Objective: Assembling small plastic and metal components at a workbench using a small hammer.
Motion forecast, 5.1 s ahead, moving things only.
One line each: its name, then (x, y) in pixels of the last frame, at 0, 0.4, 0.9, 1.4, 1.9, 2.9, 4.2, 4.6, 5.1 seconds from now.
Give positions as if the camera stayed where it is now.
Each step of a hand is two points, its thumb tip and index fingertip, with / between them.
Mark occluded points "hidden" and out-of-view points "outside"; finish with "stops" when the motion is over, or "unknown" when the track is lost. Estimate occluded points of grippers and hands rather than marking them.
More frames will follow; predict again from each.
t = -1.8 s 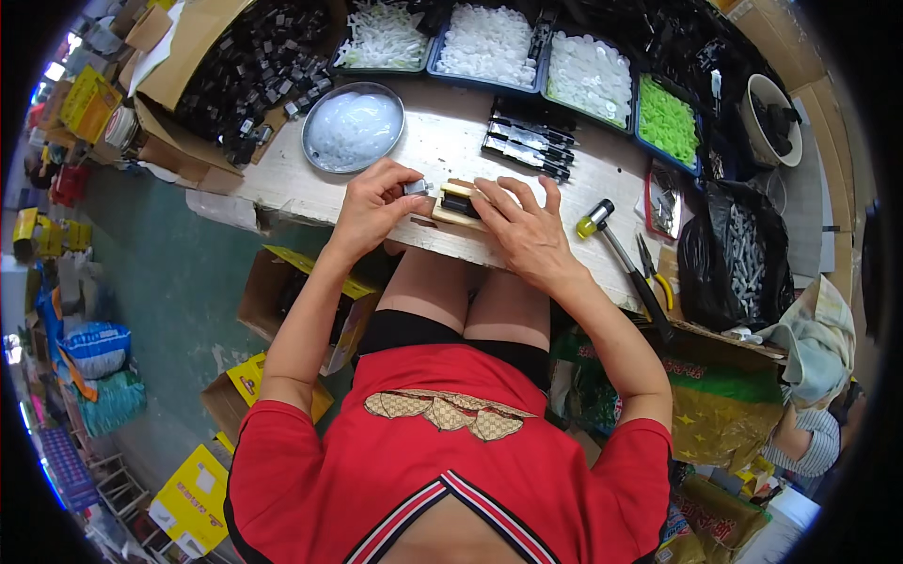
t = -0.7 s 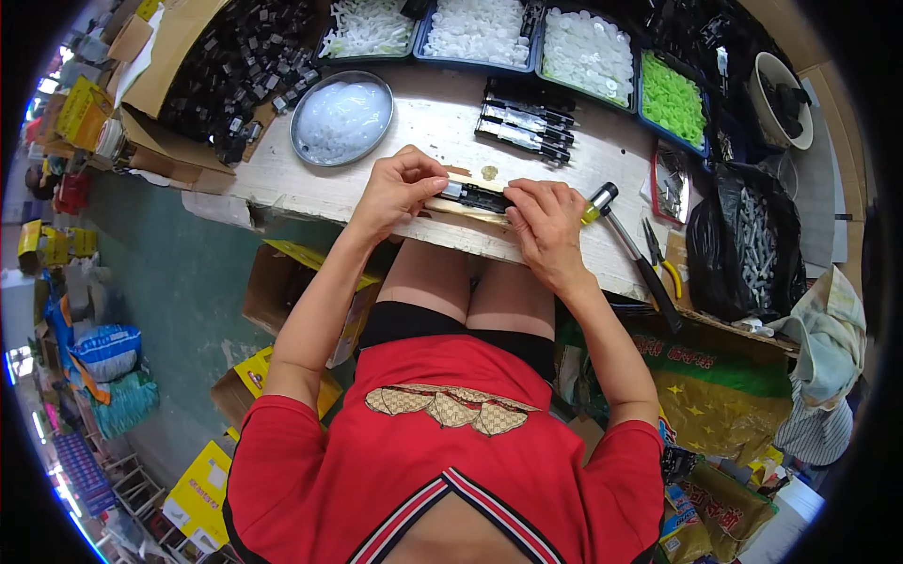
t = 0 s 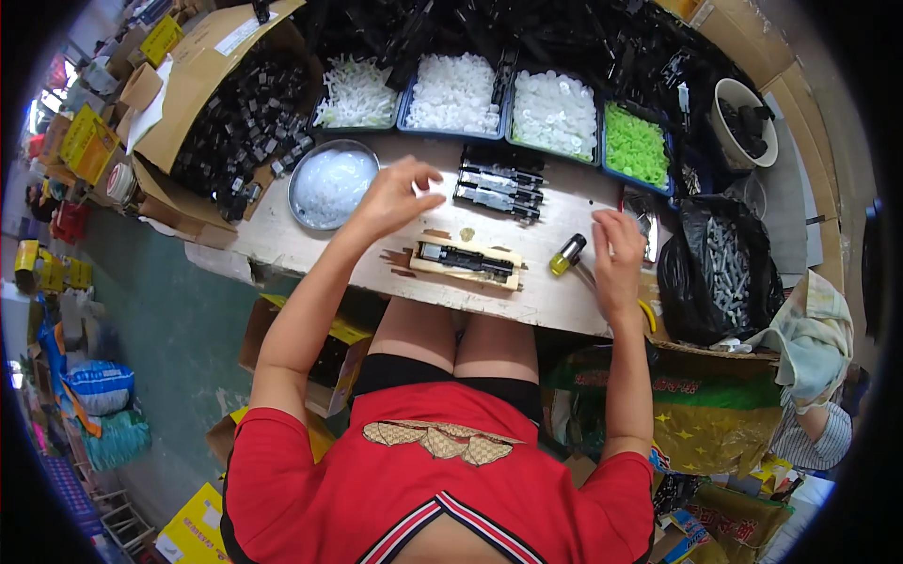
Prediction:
small white plastic gear: hidden hidden (457, 73) (450, 117) hidden hidden (472, 272) (461, 286) (445, 305)
left hand: (441, 197)/(440, 181) (495, 108)/(495, 102) (458, 82)/(456, 79) (450, 117)/(455, 113) (488, 235)/(498, 225) (492, 291)/(499, 285) (464, 278)/(476, 258) (441, 292)/(455, 277) (426, 301)/(439, 285)
right hand: (598, 229)/(597, 218) (636, 234)/(636, 228) (637, 233)/(635, 232) (638, 228)/(637, 224) (577, 217)/(576, 210) (506, 277)/(503, 271) (489, 269)/(492, 260) (444, 299)/(447, 292) (448, 286)/(450, 275)

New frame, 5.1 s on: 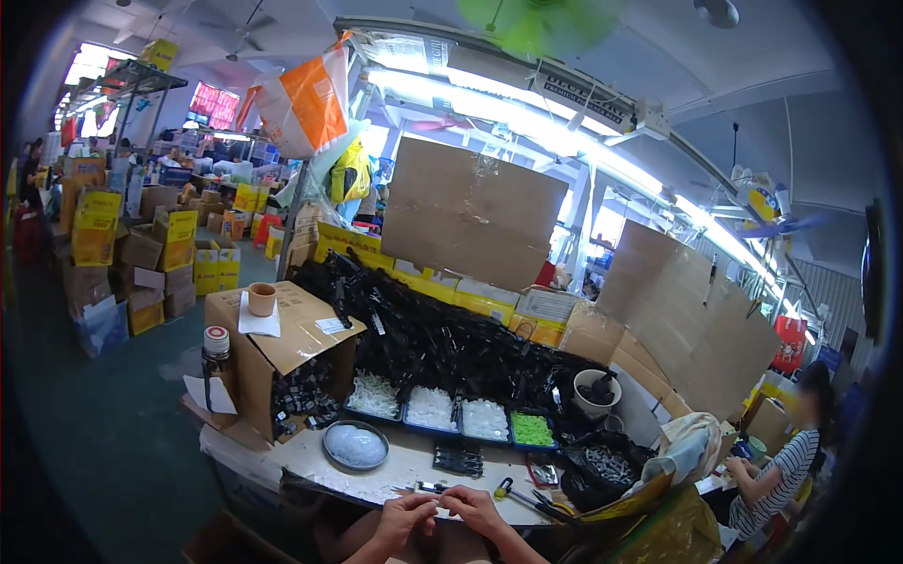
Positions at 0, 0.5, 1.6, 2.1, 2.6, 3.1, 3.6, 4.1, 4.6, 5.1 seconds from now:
small white plastic gear: (442, 510) (449, 509) hidden (465, 491) (434, 488) stops
left hand: (433, 505)/(438, 499) (441, 499)/(444, 494) (467, 499)/(465, 500) (425, 478)/(425, 474) (426, 493)/(429, 485) (425, 493)/(429, 486) (426, 494)/(429, 488) (430, 493)/(431, 486) (467, 436)/(467, 433) (479, 416)/(476, 411)
right hand: (444, 498)/(441, 497) (451, 497)/(449, 494) (473, 500)/(473, 498) (470, 490)/(471, 490) (440, 492)/(442, 489) (443, 492)/(441, 490) (442, 493)/(439, 489) (463, 483)/(461, 477) (497, 486)/(496, 483) (504, 489)/(504, 485)

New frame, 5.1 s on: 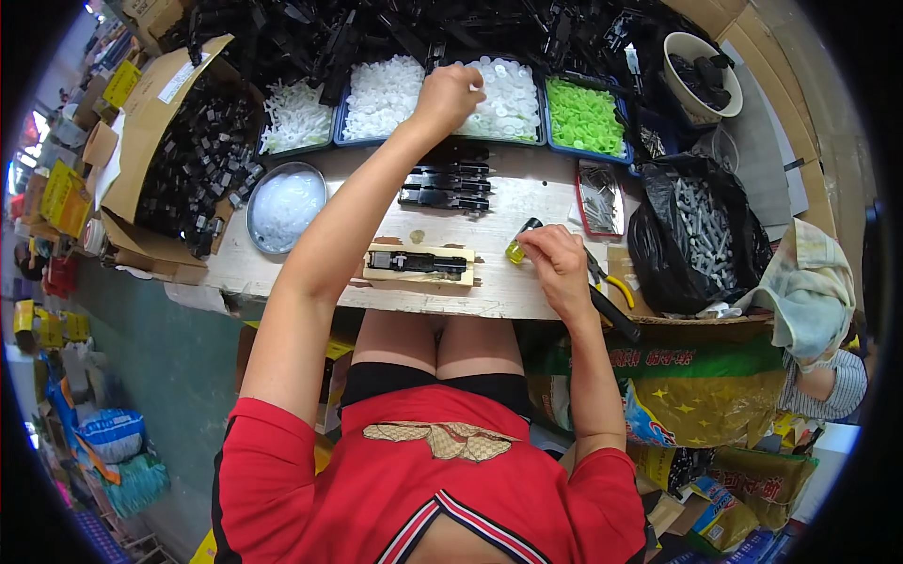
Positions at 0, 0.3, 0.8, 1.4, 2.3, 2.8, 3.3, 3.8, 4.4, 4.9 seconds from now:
round white plastic gear: (476, 87) (464, 104) (439, 275) (416, 272) (405, 262) (416, 265) hidden hidden hidden hidden
thin metal axle pin: hidden hidden (452, 256) (427, 268) hidden hidden hidden hidden hidden hidden
left hand: (484, 93)/(479, 84) (474, 105)/(475, 102) (438, 277)/(451, 263) (416, 268)/(423, 263) (404, 274)/(406, 253) (408, 273)/(410, 253) (409, 267)/(409, 254) (553, 149)/(549, 146) (567, 131)/(566, 132) (569, 120)/(571, 120)
right hand: (526, 247)/(525, 240) (519, 239)/(517, 233) (462, 251)/(460, 248) (433, 265)/(430, 257) (426, 267)/(423, 261) (435, 272)/(430, 262) (446, 261)/(439, 253) (564, 249)/(562, 241) (599, 220)/(600, 214) (603, 215)/(599, 212)

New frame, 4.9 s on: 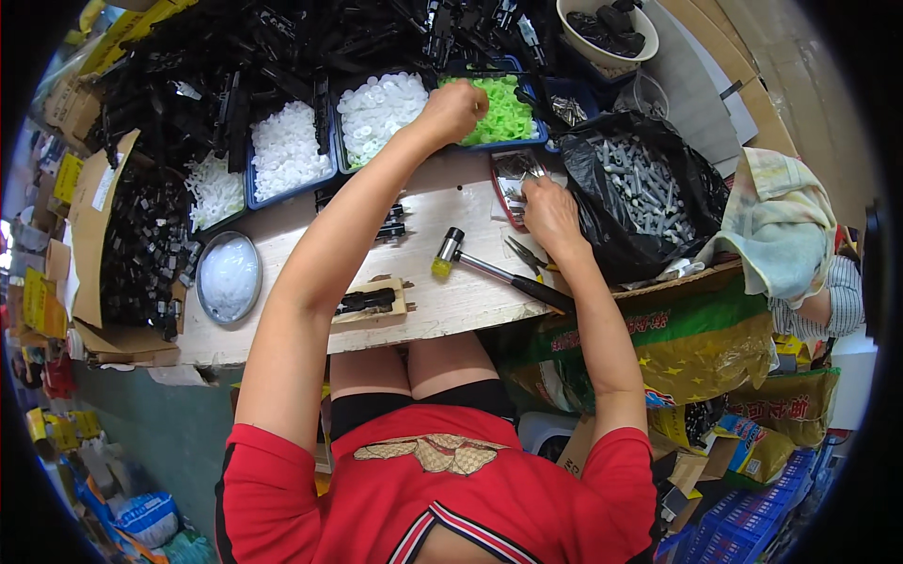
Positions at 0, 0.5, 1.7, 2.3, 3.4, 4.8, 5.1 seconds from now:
small green plastic gear: hidden (466, 115) (363, 334) (355, 334) (348, 299) hidden hidden
left hand: (474, 114)/(476, 113) (464, 110)/(474, 112) (356, 334)/(373, 320) (347, 335)/(361, 325) (347, 308)/(343, 300) (359, 306)/(357, 294) (363, 309)/(361, 297)
right hand: (535, 200)/(530, 197) (532, 203)/(529, 197) (370, 321)/(371, 319) (361, 328)/(358, 325) (370, 296)/(366, 294) (634, 192)/(633, 184) (659, 211)/(660, 196)

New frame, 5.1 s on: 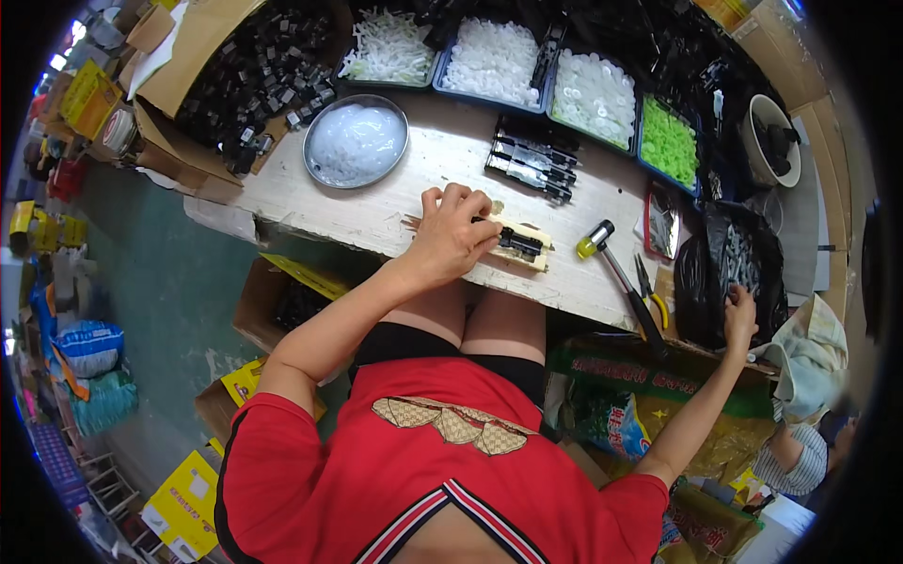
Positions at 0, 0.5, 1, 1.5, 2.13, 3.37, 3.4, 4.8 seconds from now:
thin white plastic lever: hidden hidden (387, 28) (334, 106) (342, 155) (485, 226) stops
grey plastic plunger: hidden hidden hidden (746, 286) (732, 269) (515, 238) stops
left hand: (492, 244)/(498, 232) (417, 62)/(417, 48) (391, 31)/(391, 28) (333, 110)/(334, 103) (337, 159)/(339, 154) (478, 222)/(485, 213) (477, 223)/(484, 214) (488, 240)/(491, 218)
right hand: (733, 301)/(738, 289) (728, 299)/(735, 292) (729, 300)/(730, 295) (745, 291)/(749, 285) (724, 269)/(733, 256) (522, 249)/(528, 241) (522, 249)/(528, 242) (534, 247)/(535, 233)

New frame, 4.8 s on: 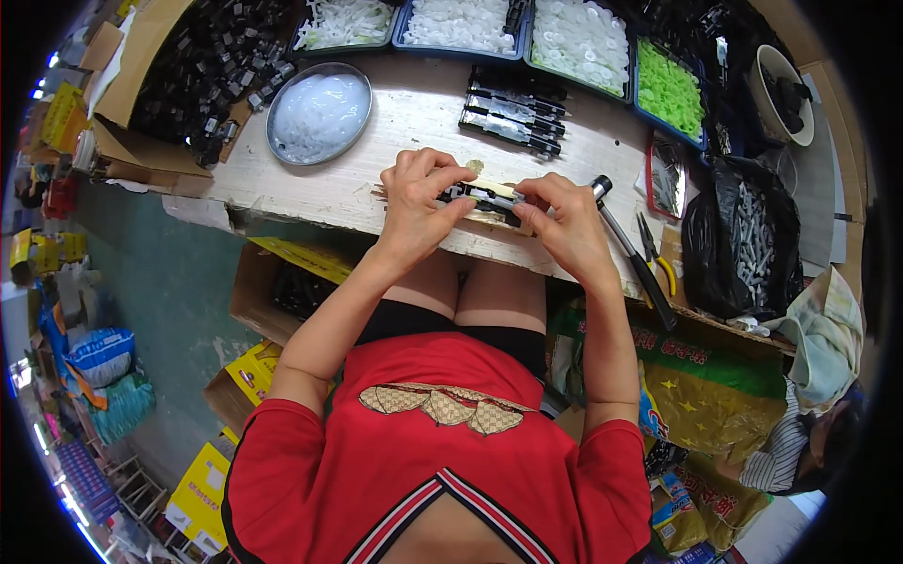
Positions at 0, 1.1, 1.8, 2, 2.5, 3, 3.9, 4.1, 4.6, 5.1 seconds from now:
long black plastic housing cover: hidden hidden hidden hidden (666, 141) (475, 182) (481, 200) stops
small yellow-faced hammer: (628, 248) (628, 248) (628, 248) (628, 248) (628, 248) (628, 248) (628, 248) (628, 248) (626, 245) (577, 245)
left hand: (468, 206)/(469, 181) (465, 205)/(466, 202) (456, 211)/(455, 206) (458, 208)/(456, 202) (482, 211)/(482, 179) (435, 200)/(449, 165) (434, 204)/(460, 181) (435, 201)/(460, 181) (419, 200)/(467, 188) (426, 199)/(469, 190)
right hand: (520, 210)/(520, 194) (529, 222)/(521, 212) (651, 135)/(647, 120) (701, 130)/(711, 119) (676, 157)/(679, 124) (579, 200)/(584, 169) (619, 231)/(625, 216) (617, 232)/(624, 217) (612, 236)/(616, 219) (548, 226)/(561, 221)

